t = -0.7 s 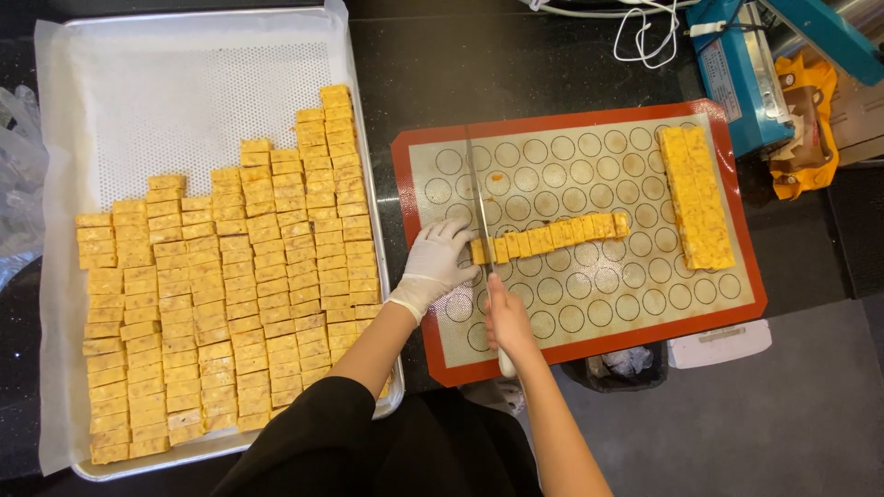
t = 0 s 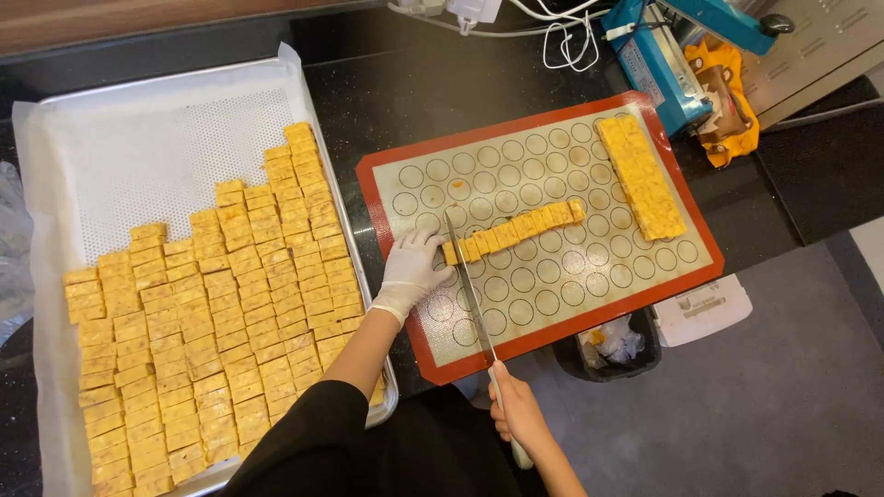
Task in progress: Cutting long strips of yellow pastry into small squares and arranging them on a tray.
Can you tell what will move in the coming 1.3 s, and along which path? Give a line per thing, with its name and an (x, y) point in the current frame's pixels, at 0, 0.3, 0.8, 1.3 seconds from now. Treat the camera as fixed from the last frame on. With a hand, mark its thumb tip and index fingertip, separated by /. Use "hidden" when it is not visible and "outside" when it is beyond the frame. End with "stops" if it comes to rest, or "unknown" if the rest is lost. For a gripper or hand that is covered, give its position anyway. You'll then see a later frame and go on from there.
long knife with white handle: (483, 338) (523, 338) (558, 364) (549, 357)
left hand: (453, 269)/(448, 238) (462, 275)/(449, 237) (499, 266)/(477, 228) (495, 257)/(477, 236)
right hand: (497, 358)/(496, 397) (533, 374)/(518, 410) (564, 404)/(538, 434) (557, 394)/(534, 427)

